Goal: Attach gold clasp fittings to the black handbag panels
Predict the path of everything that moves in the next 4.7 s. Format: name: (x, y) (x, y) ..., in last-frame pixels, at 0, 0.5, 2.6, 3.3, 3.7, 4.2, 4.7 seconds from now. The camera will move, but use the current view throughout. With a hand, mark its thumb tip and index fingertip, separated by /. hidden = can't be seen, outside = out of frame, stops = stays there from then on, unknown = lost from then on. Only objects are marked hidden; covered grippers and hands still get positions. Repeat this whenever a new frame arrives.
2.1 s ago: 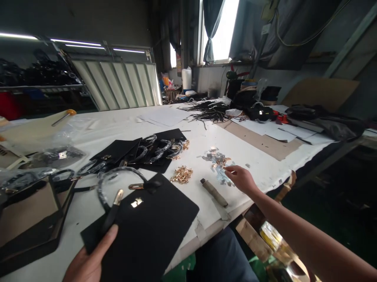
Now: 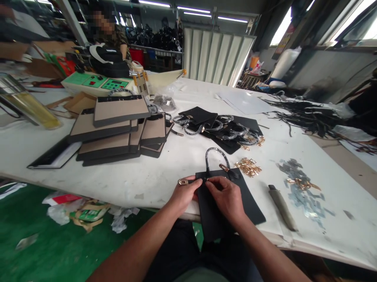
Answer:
black handbag panel with handle: (225, 205) (225, 204) (236, 200) (235, 205) (231, 205) (233, 208) (239, 208)
small gold clasp fitting: (207, 180) (206, 180) (214, 195) (213, 199) (208, 200) (210, 205) (216, 210)
small gold clasp fitting: hidden hidden hidden (231, 176) (230, 164) (230, 167) (234, 167)
left hand: (205, 179)/(204, 181) (204, 177)/(203, 180) (197, 182)/(190, 177) (236, 166)/(227, 174) (224, 163)/(223, 162) (223, 167)/(218, 169) (226, 170)/(223, 171)
right hand: (209, 182)/(209, 183) (208, 184)/(207, 184) (286, 175)/(289, 179) (234, 179)/(231, 179) (233, 166)/(229, 166) (232, 170)/(228, 169) (238, 169)/(234, 169)

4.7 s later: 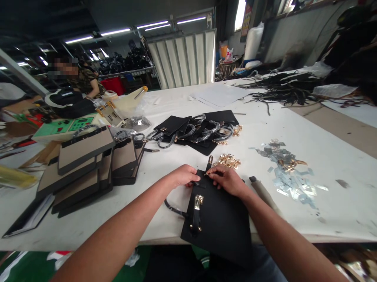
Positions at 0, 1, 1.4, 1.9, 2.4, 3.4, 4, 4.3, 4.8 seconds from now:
small gold clasp fitting: (195, 228) (198, 231) (198, 232) (199, 232) (201, 233) (201, 235) stops
right hand: (209, 175)/(208, 176) (207, 182)/(204, 182) (208, 181)/(204, 180) (209, 179)/(206, 180) (209, 180)/(204, 181) (209, 179)/(205, 180) stops

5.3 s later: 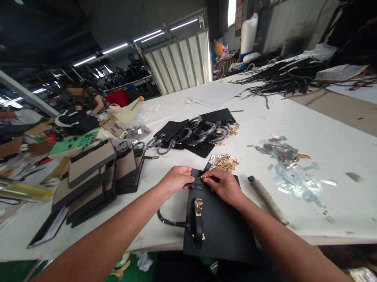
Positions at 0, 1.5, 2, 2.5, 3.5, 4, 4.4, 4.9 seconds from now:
black handbag panel with handle: (218, 221) (220, 220) (222, 220) (222, 219) (206, 200) (197, 205) (190, 213) (188, 247)
small gold clasp fitting: (199, 237) (202, 237) (203, 239) (203, 236) hidden hidden hidden (161, 253)
left hand: (196, 180)/(198, 178) (201, 178)/(198, 175) (201, 179)/(198, 175) (200, 176)/(195, 175) (202, 193)/(200, 186) (200, 204)/(198, 191) (192, 209)/(190, 196) (116, 217)/(120, 206)

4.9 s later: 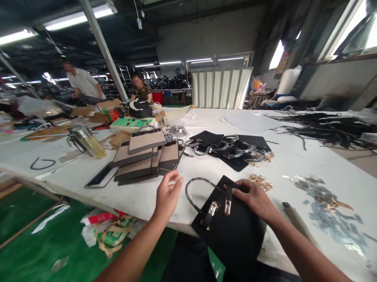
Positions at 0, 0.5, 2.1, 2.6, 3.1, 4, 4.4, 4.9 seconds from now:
black handbag panel with handle: (233, 227) (196, 203) (147, 140) stops
black handbag panel with handle: (207, 139) (207, 139) (208, 141) (210, 165) (216, 184) (226, 216) (221, 216) (223, 219)
small gold clasp fitting: (204, 225) (170, 187) hidden hidden hidden hidden hidden hidden
small gold clasp fitting: hidden hidden hidden hidden hidden (328, 194) (215, 187) (212, 191)
left hand: (184, 181)/(182, 176) (174, 200)/(175, 196) unknown
right hand: (232, 188)/(235, 189) (213, 179)/(211, 176) (192, 148)/(191, 149) (216, 118)/(218, 125) (257, 189)/(254, 187) (330, 189)/(324, 192) (218, 191)/(215, 187) (211, 194)/(213, 191)

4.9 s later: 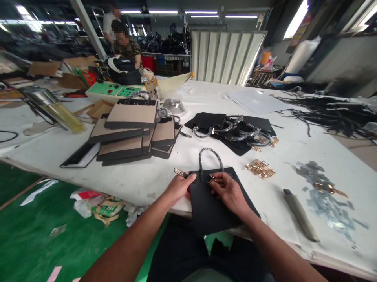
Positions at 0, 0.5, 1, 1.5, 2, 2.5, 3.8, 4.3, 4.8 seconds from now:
black handbag panel with handle: (219, 203) (219, 203) (220, 202) (217, 202) (218, 203) (218, 202) hidden (221, 189) (213, 180)
small gold clasp fitting: (211, 177) (200, 179) (196, 181) (195, 179) (196, 180) (196, 180) hidden (194, 179) (186, 180)
right hand: (211, 181)/(212, 177) (202, 183)/(201, 180) (198, 185)/(197, 182) (198, 185)/(196, 183) (199, 185)/(196, 183) (199, 184)/(197, 182) (264, 174)/(259, 168) (355, 182)/(346, 186) (281, 181)/(274, 185)

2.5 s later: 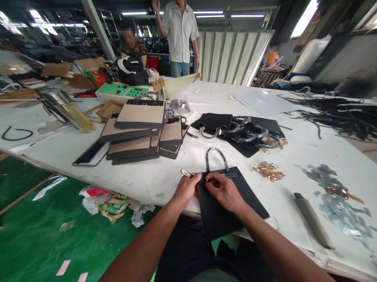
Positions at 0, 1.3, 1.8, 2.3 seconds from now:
black handbag panel with handle: (228, 203) hidden (230, 190) (223, 181)
small gold clasp fitting: (206, 180) hidden (203, 179) (196, 180)
right hand: (208, 184)/(206, 182) (276, 176)/(270, 170) (373, 187)/(362, 191) (296, 184)/(287, 188)

